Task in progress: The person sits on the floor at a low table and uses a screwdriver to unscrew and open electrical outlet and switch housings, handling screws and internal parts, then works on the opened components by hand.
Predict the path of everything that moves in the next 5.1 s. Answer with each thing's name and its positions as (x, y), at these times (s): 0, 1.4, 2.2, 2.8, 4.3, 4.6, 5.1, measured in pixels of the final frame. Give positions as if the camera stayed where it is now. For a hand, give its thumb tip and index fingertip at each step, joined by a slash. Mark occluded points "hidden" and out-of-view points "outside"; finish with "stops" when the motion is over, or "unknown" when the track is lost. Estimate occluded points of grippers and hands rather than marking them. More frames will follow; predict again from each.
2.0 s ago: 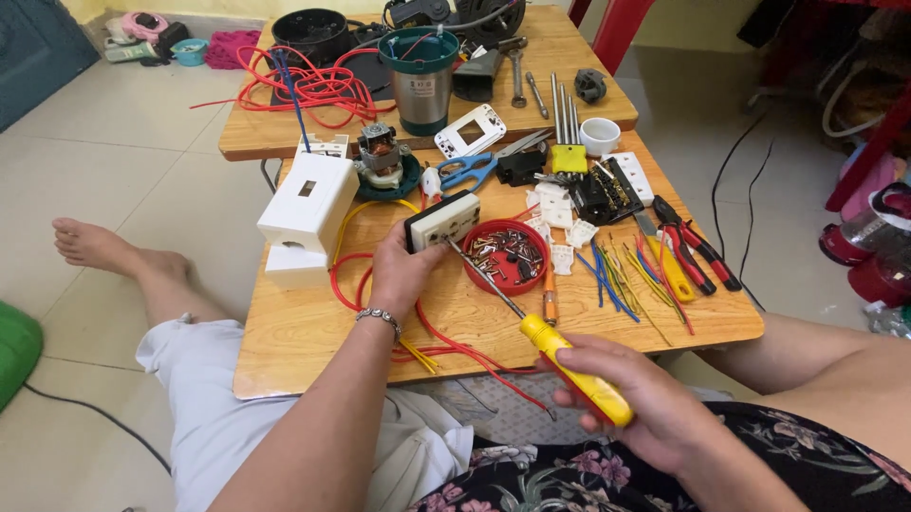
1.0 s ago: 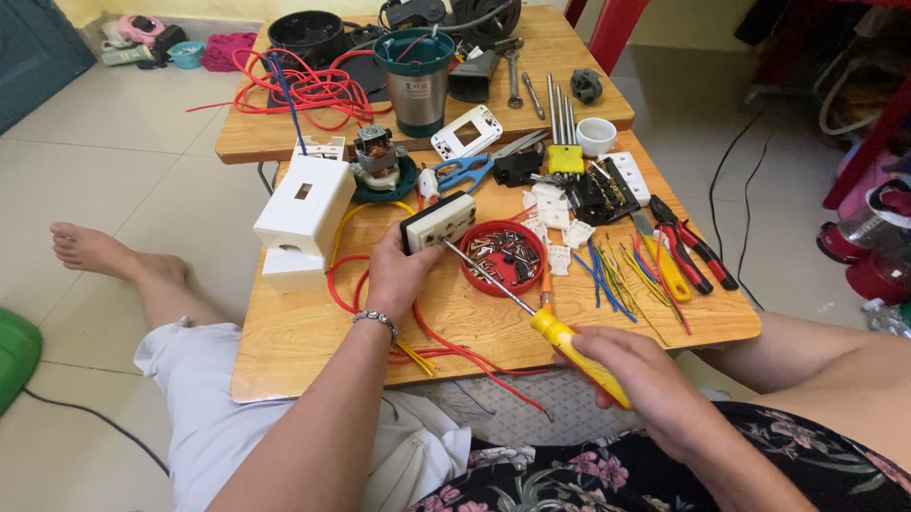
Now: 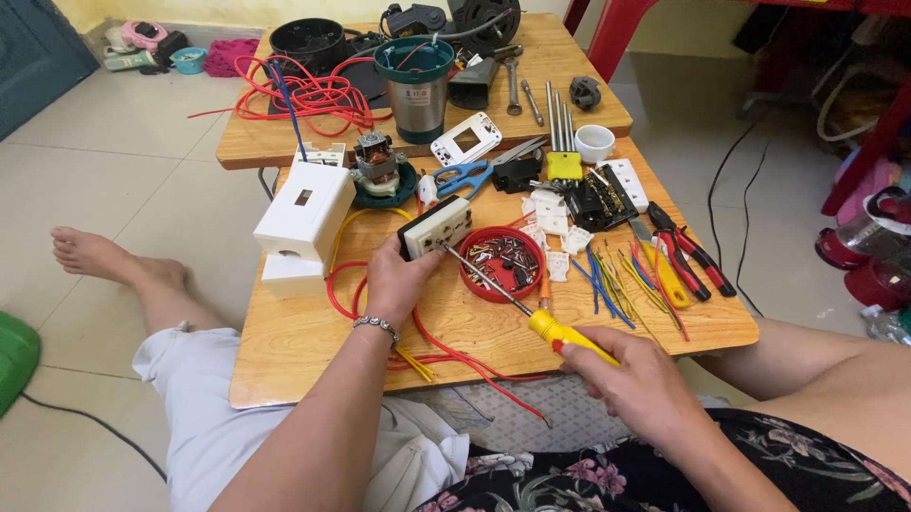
yellow and red screwdriver: (547, 327) (551, 325) (550, 329) (551, 327) (552, 322) (561, 334) (495, 250)
right hand: (567, 350)/(562, 351) (564, 367)/(567, 330) (567, 368)/(567, 326) (567, 360)/(567, 330) (561, 344)/(565, 334) (556, 370)/(571, 343) (472, 270)/(479, 274)

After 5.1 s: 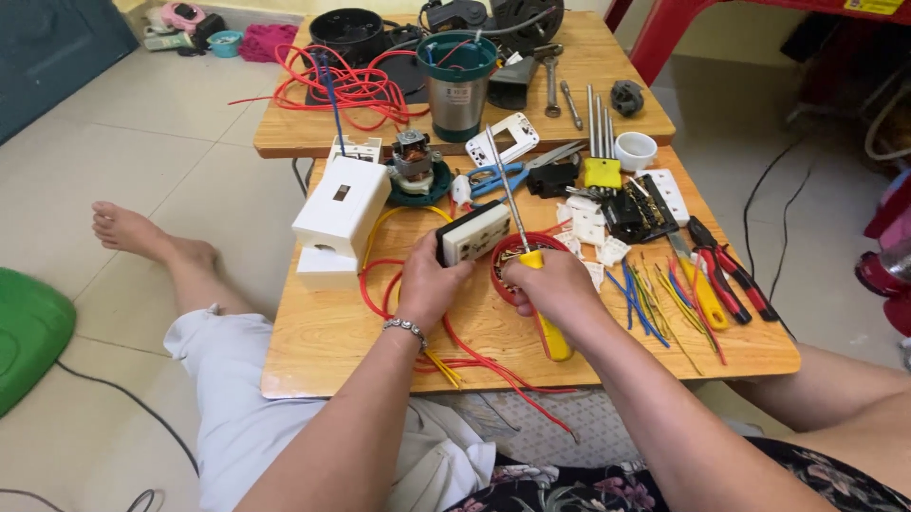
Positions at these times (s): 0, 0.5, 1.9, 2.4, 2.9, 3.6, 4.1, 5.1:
yellow and red screwdriver: (531, 259) (503, 244) (504, 244) (500, 246) (550, 242) (574, 251) (539, 244) (569, 234)
cream socket cover: (477, 235) (478, 234) (478, 236) (478, 237) (469, 233) (465, 227) (488, 232) (536, 206)
black socket base: (463, 220) (463, 219) (463, 222) (462, 224) (453, 220) (449, 216) (471, 220) (477, 238)
left hand: (474, 266)/(453, 236) (471, 265)/(454, 237) (469, 267)/(454, 237) (468, 269)/(454, 242) (470, 262)/(447, 241) (469, 260)/(445, 233) (490, 272)/(465, 242) (462, 243)/(463, 243)
right hand: (507, 277)/(512, 281) (485, 263)/(493, 271) (481, 259)/(488, 264) (480, 263)/(485, 266) (527, 262)/(542, 258) (554, 270)/(564, 270) (502, 220)/(524, 231) (534, 222)/(568, 193)

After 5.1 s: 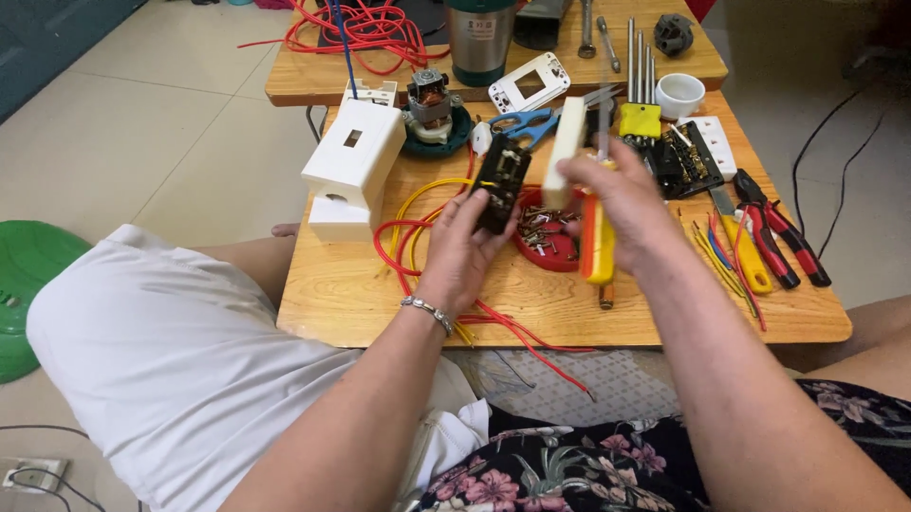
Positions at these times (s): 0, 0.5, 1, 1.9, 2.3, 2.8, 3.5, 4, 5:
yellow and red screwdriver: (601, 178) (700, 141) (604, 166) (584, 330) (577, 331) (574, 323) (576, 314) (584, 306) (595, 314)
cream socket cover: (565, 149) (641, 127) (611, 135) (628, 135) stops
black socket base: (500, 182) (486, 185) (472, 180) (495, 172) (501, 173) stops
left hand: (484, 187)/(485, 188) (469, 204)/(478, 182) (463, 197)/(465, 180) (481, 192)/(479, 169) (478, 190)/(483, 173) (480, 187)/(486, 171) (482, 186)/(485, 169) (484, 186)/(487, 167) (489, 190)/(491, 172)
right hand: (564, 163)/(602, 133) (660, 131)/(686, 122) (582, 181)/(599, 137) (576, 354)/(561, 306) (574, 346)/(555, 309) (575, 337)/(555, 305) (588, 322)/(559, 298) (619, 301)/(576, 337) (591, 334)/(588, 287)

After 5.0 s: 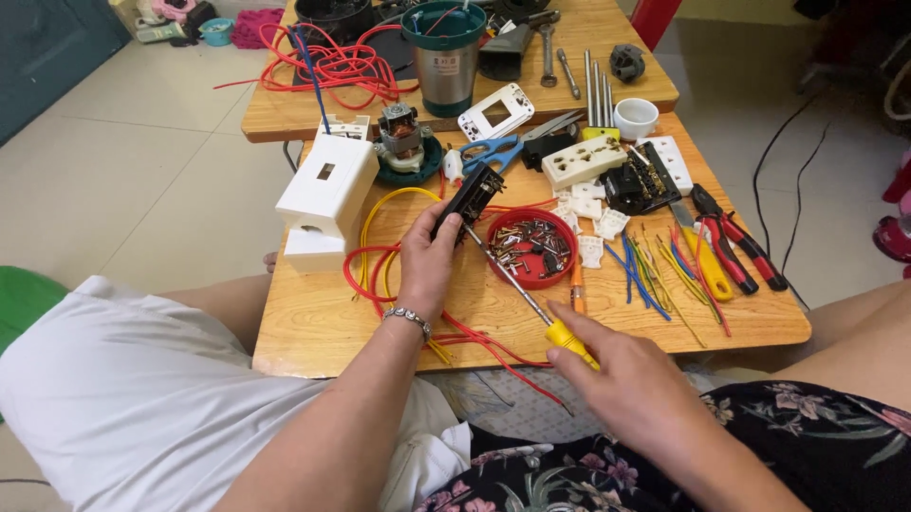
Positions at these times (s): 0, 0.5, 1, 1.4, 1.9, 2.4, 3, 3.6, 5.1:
yellow and red screwdriver: (561, 334) (558, 333) (566, 325) (573, 329) (571, 324) (572, 326) (572, 318) (572, 325) (568, 327)
black socket base: (470, 199) (467, 197) (466, 197) (471, 201) (465, 198) (466, 199) (462, 197) (464, 199) (450, 197)
right hand: (557, 355)/(554, 308) (572, 366)/(566, 328) (584, 373)/(571, 312) (589, 362)/(582, 340) (589, 363)/(578, 323) (589, 352)/(577, 326) (590, 358)/(576, 316) (601, 338)/(577, 349) (585, 355)/(573, 331)

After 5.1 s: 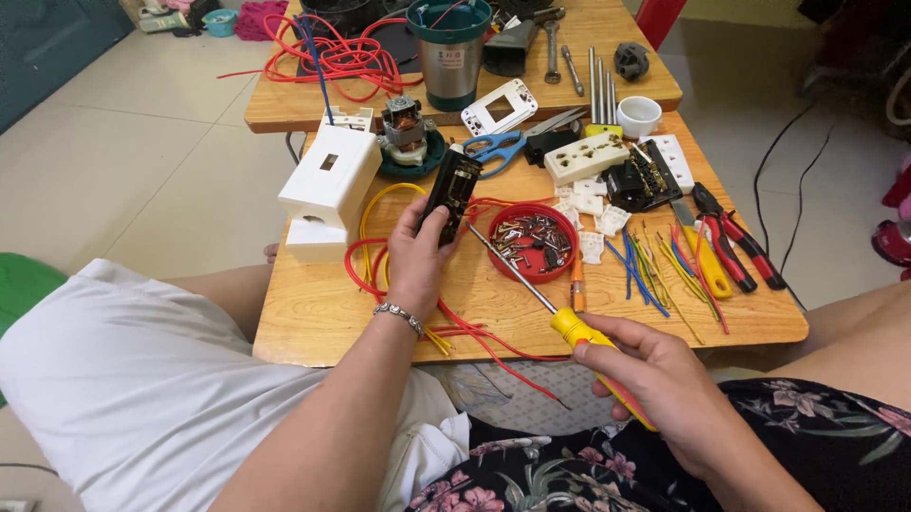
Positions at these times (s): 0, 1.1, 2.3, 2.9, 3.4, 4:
right hand: (585, 353)/(573, 329) (585, 340)/(558, 341) (561, 375)/(561, 312) (584, 342)/(567, 347) (584, 360)/(583, 306) (598, 334)/(585, 332)

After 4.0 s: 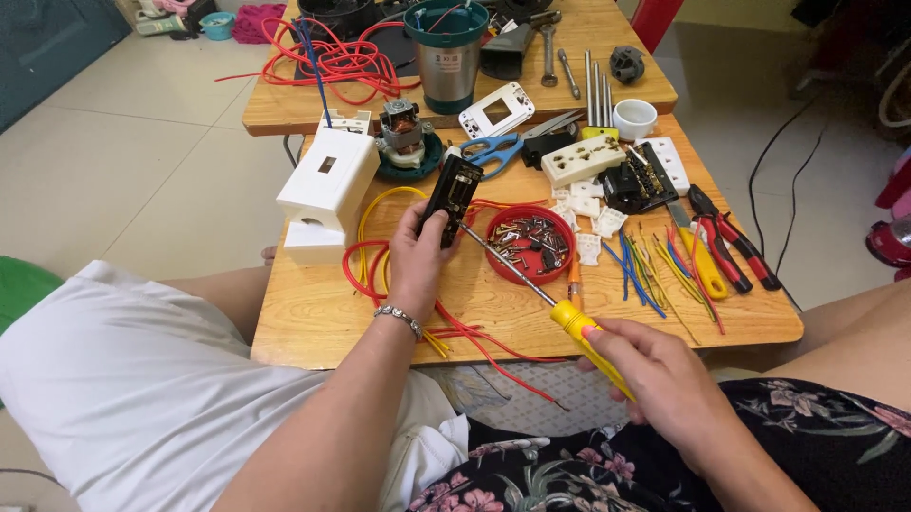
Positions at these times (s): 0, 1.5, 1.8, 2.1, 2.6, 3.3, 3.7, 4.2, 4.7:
yellow and red screwdriver: (568, 316) (571, 319) (573, 321) (573, 324) (570, 328) (571, 334) (576, 337) (573, 331) (612, 259)
right hand: (597, 334)/(584, 333) (593, 340)/(586, 334) (574, 357)/(590, 316) (579, 366)/(587, 319) (577, 367)/(585, 316) (581, 355)/(578, 323) (571, 372)/(584, 315) (572, 365)/(586, 329) (599, 278)/(626, 257)

